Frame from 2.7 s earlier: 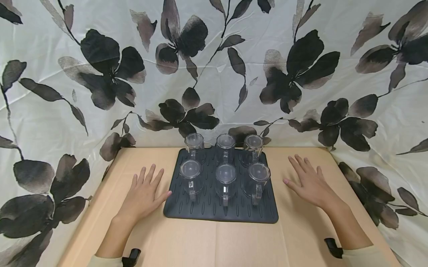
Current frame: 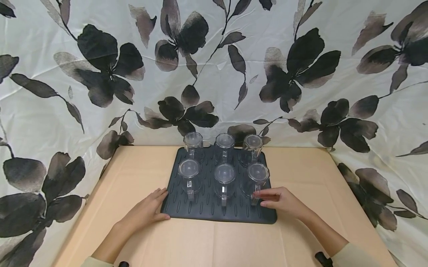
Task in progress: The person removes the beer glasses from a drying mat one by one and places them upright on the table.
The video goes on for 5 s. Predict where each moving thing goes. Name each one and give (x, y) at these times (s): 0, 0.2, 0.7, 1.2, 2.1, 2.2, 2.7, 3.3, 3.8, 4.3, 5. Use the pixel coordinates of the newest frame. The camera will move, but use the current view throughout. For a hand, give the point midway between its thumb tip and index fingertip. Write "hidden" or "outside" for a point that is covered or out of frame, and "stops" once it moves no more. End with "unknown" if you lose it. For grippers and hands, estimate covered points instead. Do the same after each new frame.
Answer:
clear glass beer mug: (255, 181) (255, 181) (255, 181) (255, 180) (262, 172) (265, 169) (277, 155) (282, 143) (283, 136) (284, 132) (278, 130)
right hand: (257, 200) (255, 201) (251, 201) (250, 203) (258, 195) (260, 192) (271, 179) (278, 169) (282, 163) (284, 158) (280, 155)

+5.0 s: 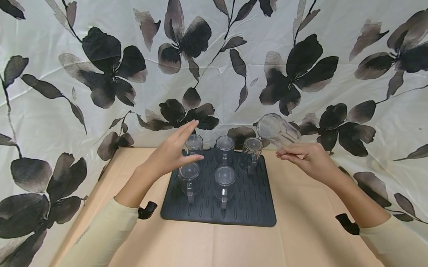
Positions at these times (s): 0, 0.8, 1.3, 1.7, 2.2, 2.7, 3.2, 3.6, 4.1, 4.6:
clear glass beer mug: (278, 131) (268, 130) (262, 131) (259, 131) (258, 130) (252, 122) (254, 119) (255, 119) (256, 118) (260, 117)
left hand: (198, 141) (242, 127) (253, 129) (250, 132) (249, 133) (241, 125) (240, 127) (240, 130) stops
right hand: (280, 156) (273, 154) (268, 153) (265, 152) (266, 148) (284, 132) (275, 135) (271, 134) (272, 135) (276, 133)

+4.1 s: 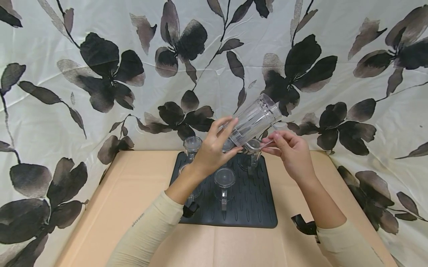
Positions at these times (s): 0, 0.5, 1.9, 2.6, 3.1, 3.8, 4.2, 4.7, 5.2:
clear glass beer mug: (253, 120) (258, 119) (289, 125) (287, 133) (283, 138) (282, 145) (282, 146) stops
left hand: (238, 134) (239, 133) (190, 149) (171, 165) (169, 180) (173, 199) (171, 207) (170, 211) (170, 211)
right hand: (269, 137) (274, 135) (304, 138) (298, 145) (293, 150) (289, 157) (288, 157) (284, 160) (283, 162)

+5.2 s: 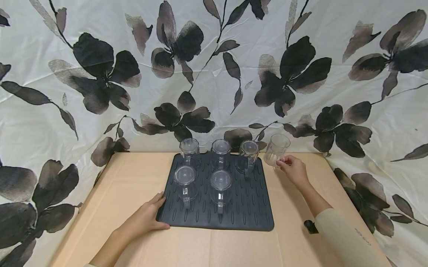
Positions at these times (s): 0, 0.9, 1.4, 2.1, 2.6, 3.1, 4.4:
right hand: (280, 164) (282, 161) (287, 167) (269, 179) (245, 191) (226, 203) (217, 203)

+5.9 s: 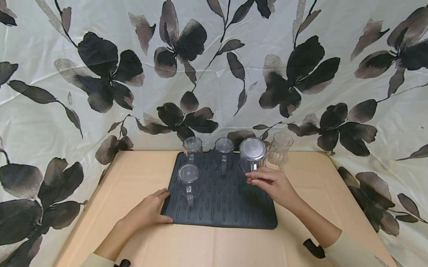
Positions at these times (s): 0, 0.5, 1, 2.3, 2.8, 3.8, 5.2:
clear glass beer mug: (253, 155) (261, 144) (264, 135) (264, 131) (262, 134) (261, 118) (257, 124)
left hand: (169, 207) (168, 181) (184, 156) (248, 130) (249, 136) (242, 126) (239, 141)
right hand: (249, 182) (260, 171) (263, 164) (267, 155) (266, 159) (289, 137) (273, 144)

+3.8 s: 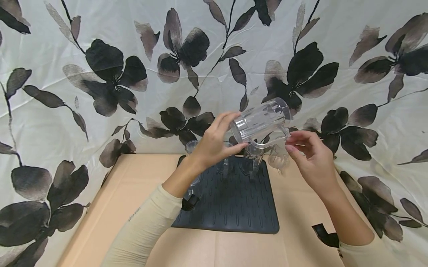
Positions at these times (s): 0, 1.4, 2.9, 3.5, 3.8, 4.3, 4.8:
clear glass beer mug: (261, 122) (257, 127) (311, 125) (318, 134) (317, 140) (312, 147) (306, 153)
left hand: (243, 129) (239, 145) (184, 153) (165, 175) (164, 188) (166, 209) (168, 217)
right hand: (289, 141) (273, 148) (322, 144) (330, 149) (329, 153) (322, 159) (314, 164)

